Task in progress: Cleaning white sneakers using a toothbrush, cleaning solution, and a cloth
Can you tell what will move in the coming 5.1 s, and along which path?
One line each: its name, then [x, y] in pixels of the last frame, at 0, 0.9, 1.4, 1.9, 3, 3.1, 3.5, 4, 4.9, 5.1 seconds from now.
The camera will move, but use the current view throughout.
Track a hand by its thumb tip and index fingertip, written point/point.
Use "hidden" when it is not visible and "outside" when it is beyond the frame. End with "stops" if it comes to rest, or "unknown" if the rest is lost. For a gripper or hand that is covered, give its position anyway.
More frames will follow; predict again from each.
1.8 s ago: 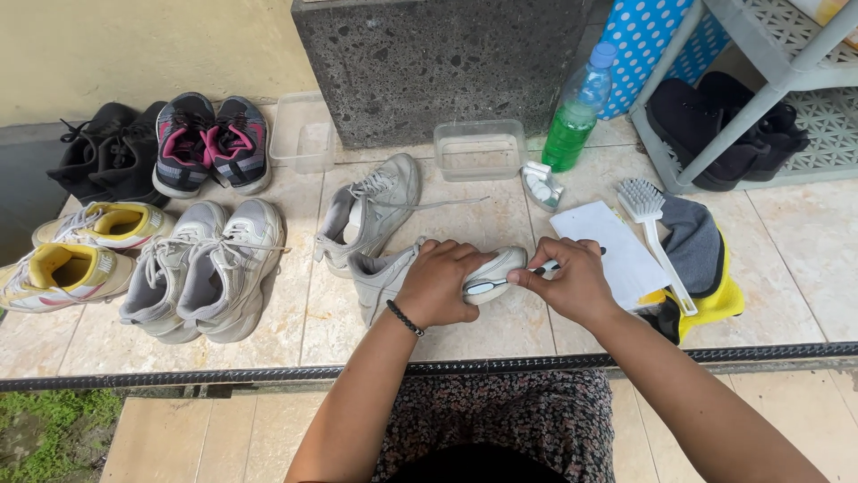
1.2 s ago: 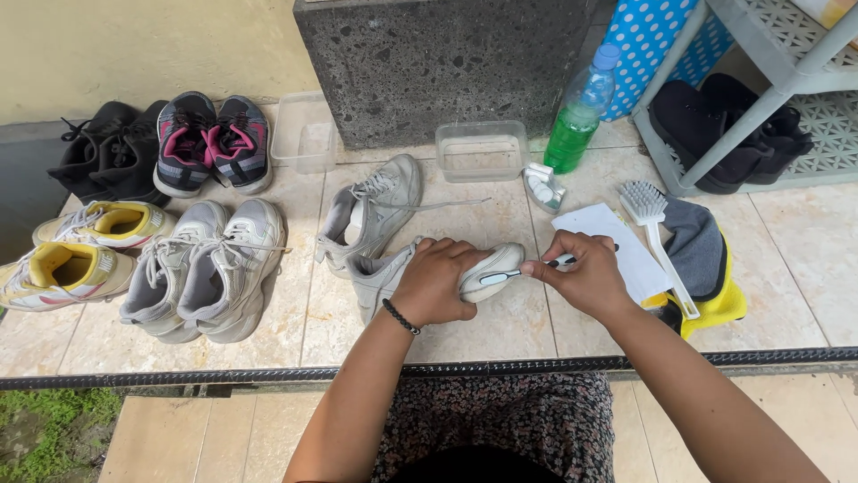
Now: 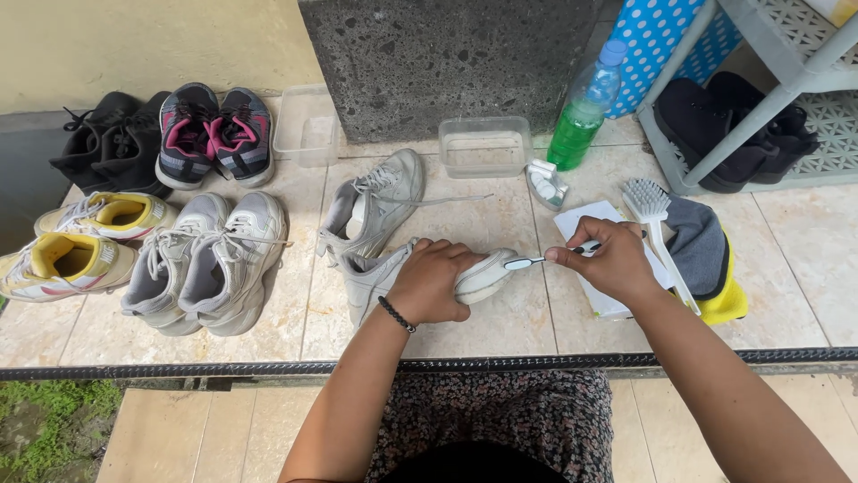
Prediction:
white and black toothbrush: [570, 251] [555, 263] [553, 259] [559, 256] [547, 275] [557, 269] [553, 277] [562, 272] [550, 275] [573, 277]
white lace-up sneaker: [425, 280] [429, 280] [425, 281] [427, 281] [446, 271] [447, 274] [445, 274] [450, 269] [459, 247] [449, 246]
left hand: [460, 310]/[484, 262] [466, 309]/[487, 260] [464, 308]/[482, 258] [465, 309]/[484, 260] [491, 300]/[508, 249] [490, 300]/[507, 252] [486, 303]/[505, 259] [490, 300]/[505, 253] [515, 308]/[497, 265] [507, 310]/[487, 276]
right hand: [550, 257]/[574, 250] [531, 270]/[556, 261] [529, 265]/[555, 257] [533, 263]/[559, 256] [525, 283]/[544, 272] [540, 275]/[560, 266] [532, 283]/[550, 275] [542, 277]/[558, 270] [529, 277]/[542, 275] [553, 281]/[563, 282]

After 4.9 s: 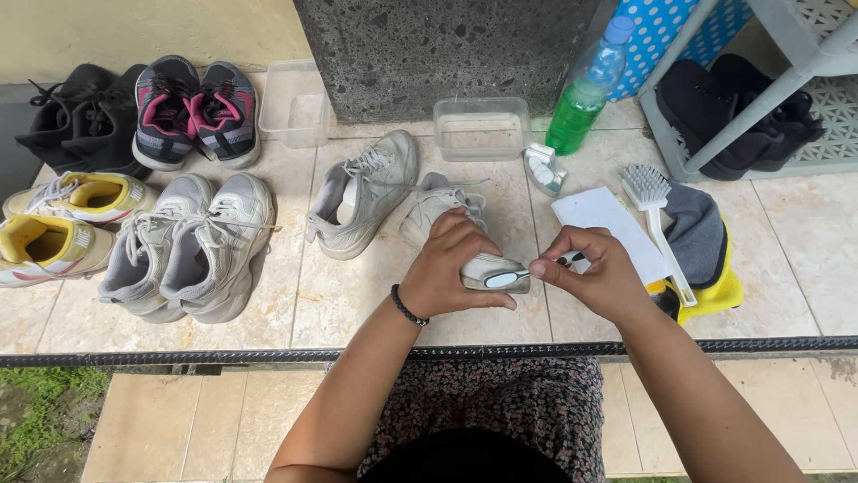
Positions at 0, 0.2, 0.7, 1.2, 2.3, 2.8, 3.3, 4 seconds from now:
white and black toothbrush: [552, 266] [575, 269] [561, 260] [561, 264] [549, 260] [549, 266] [572, 198] [552, 186]
white lace-up sneaker: [459, 236] [449, 235] [439, 233] [443, 236] [443, 232] [442, 231] [436, 223] [447, 225]
left hand: [515, 299]/[498, 255] [507, 302]/[487, 266] [491, 298]/[471, 263] [494, 303]/[475, 267] [485, 309]/[470, 271] [484, 309]/[469, 270] [475, 293]/[457, 258] [485, 300]/[469, 265]
right hand: [530, 268]/[543, 266] [554, 272]/[565, 273] [541, 260]/[551, 265] [540, 264]/[552, 270] [532, 260]/[545, 268] [533, 266]/[546, 276] [575, 198]/[576, 206] [551, 192]/[553, 189]

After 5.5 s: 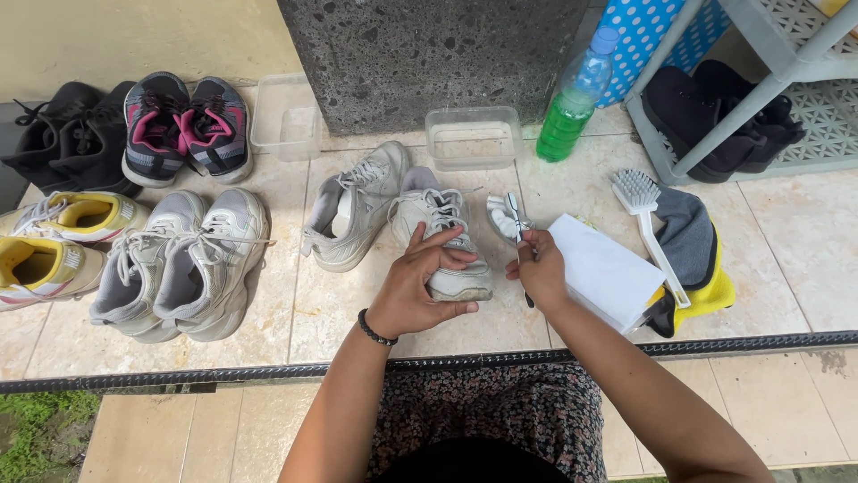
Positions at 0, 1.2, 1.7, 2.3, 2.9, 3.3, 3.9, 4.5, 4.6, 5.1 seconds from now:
white and black toothbrush: [520, 248] [513, 268] [510, 267] [513, 263] [528, 269] [531, 263] [518, 251] [529, 266] [531, 278] [532, 290]
crumpled silver paste tube: [505, 219] [488, 249] stops
right hand: [525, 245]/[523, 240] [516, 271]/[514, 260] [512, 273]/[508, 262] [517, 266]/[511, 256] [534, 270]/[519, 252] [538, 266]/[531, 258] [524, 255]/[516, 250] [531, 259]/[519, 253] [534, 275]/[522, 269] [520, 288]/[509, 284]

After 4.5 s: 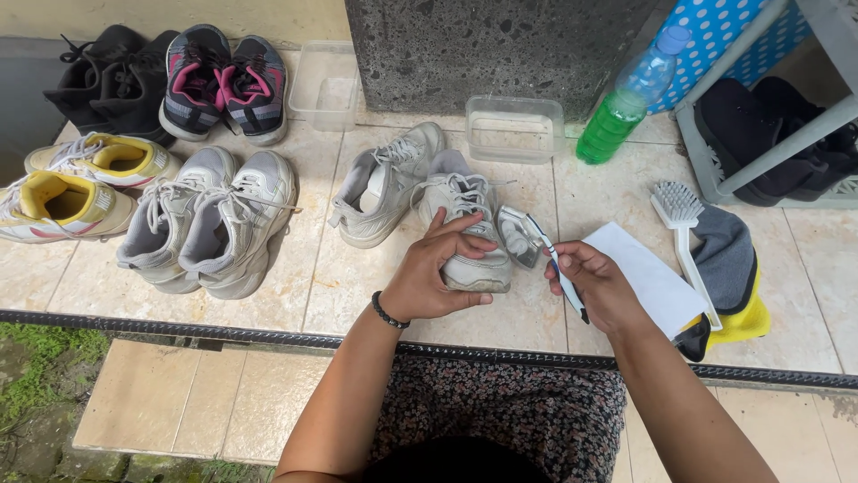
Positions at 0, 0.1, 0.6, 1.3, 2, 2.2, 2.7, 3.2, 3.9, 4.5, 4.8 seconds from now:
white and black toothbrush: [558, 267] [559, 279] [560, 290] [551, 291] [545, 289] [565, 289] [571, 297] [575, 289] [565, 286] [580, 289] [572, 294]
white lace-up sneaker: [463, 224] [464, 224] [466, 223] [466, 222] [475, 224] [466, 223] [470, 225] [473, 226] [481, 230] stops
left hand: [494, 301]/[479, 264] [495, 301]/[480, 263] [500, 300]/[485, 264] [502, 298]/[487, 260] [515, 305]/[504, 267] [503, 301]/[489, 265] [506, 307]/[493, 271] [507, 312]/[498, 274] [515, 316]/[511, 278] stops
right hand: [561, 260]/[548, 253] [562, 276]/[550, 269] [549, 288]/[537, 282] [548, 286]/[537, 280] [541, 286]/[529, 281] [563, 286]/[550, 281] [568, 291]/[555, 290] [570, 287]/[558, 286] [562, 284]/[554, 285] [578, 287]/[570, 290] [569, 292]/[562, 294]

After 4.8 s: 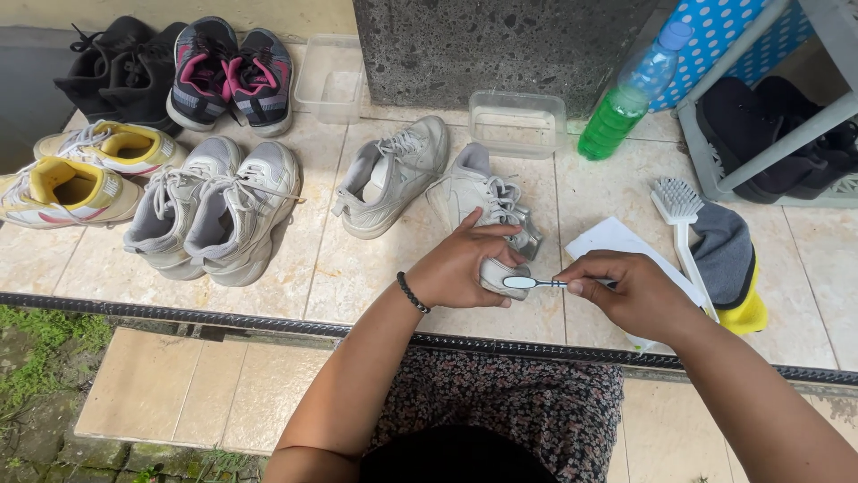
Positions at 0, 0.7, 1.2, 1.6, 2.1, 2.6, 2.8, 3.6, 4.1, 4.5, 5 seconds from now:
white and black toothbrush: [570, 283] [567, 267] [560, 269] [556, 257] [564, 273] [551, 280] [551, 279] [548, 287] [553, 277] [558, 282] [559, 281]
left hand: [509, 307]/[510, 270] [517, 312]/[520, 271] [512, 307]/[519, 244] [510, 305]/[517, 239] [509, 278]/[504, 236] [490, 278]/[482, 240] [491, 280]/[483, 245] [485, 285]/[475, 254] [490, 283]/[480, 254] [493, 286]/[484, 258] [486, 277]/[478, 249]
right hand: [567, 282]/[560, 283] [549, 263]/[540, 265] [547, 265]/[538, 268] [542, 253]/[531, 256] [567, 274]/[555, 265] [552, 279]/[543, 271] [553, 276]/[544, 269] [544, 285]/[534, 279] [551, 274]/[541, 269] stops

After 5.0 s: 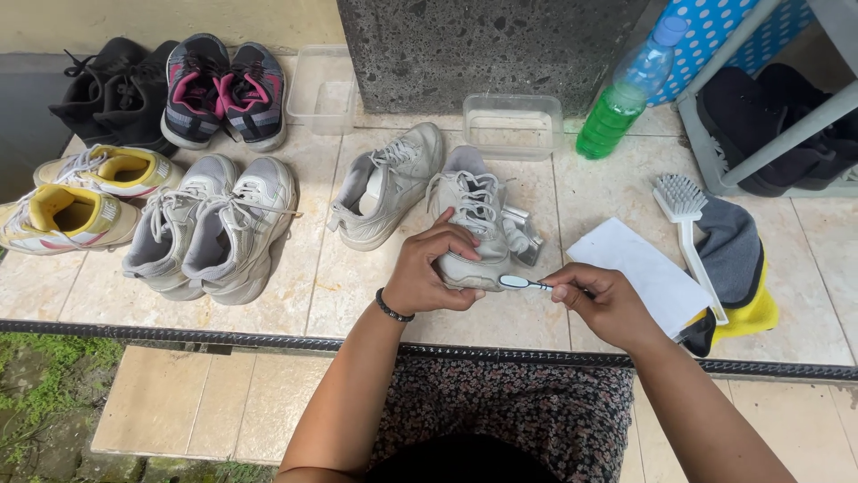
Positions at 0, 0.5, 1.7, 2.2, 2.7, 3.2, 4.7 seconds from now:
white and black toothbrush: [560, 288] [549, 282] [565, 277] [564, 274] [552, 268] [560, 269] [568, 271]
left hand: [484, 290]/[474, 262] [483, 294]/[471, 265] [501, 282]/[494, 252] [501, 276]/[493, 247] [513, 274]/[507, 246] [504, 270]/[495, 243] [500, 276]/[495, 247]
right hand: [553, 286]/[544, 280] [546, 281]/[537, 275] [559, 273]/[550, 269] [561, 271]/[551, 269] [548, 265]/[537, 265] [556, 266]/[545, 268] [566, 268]/[557, 267]

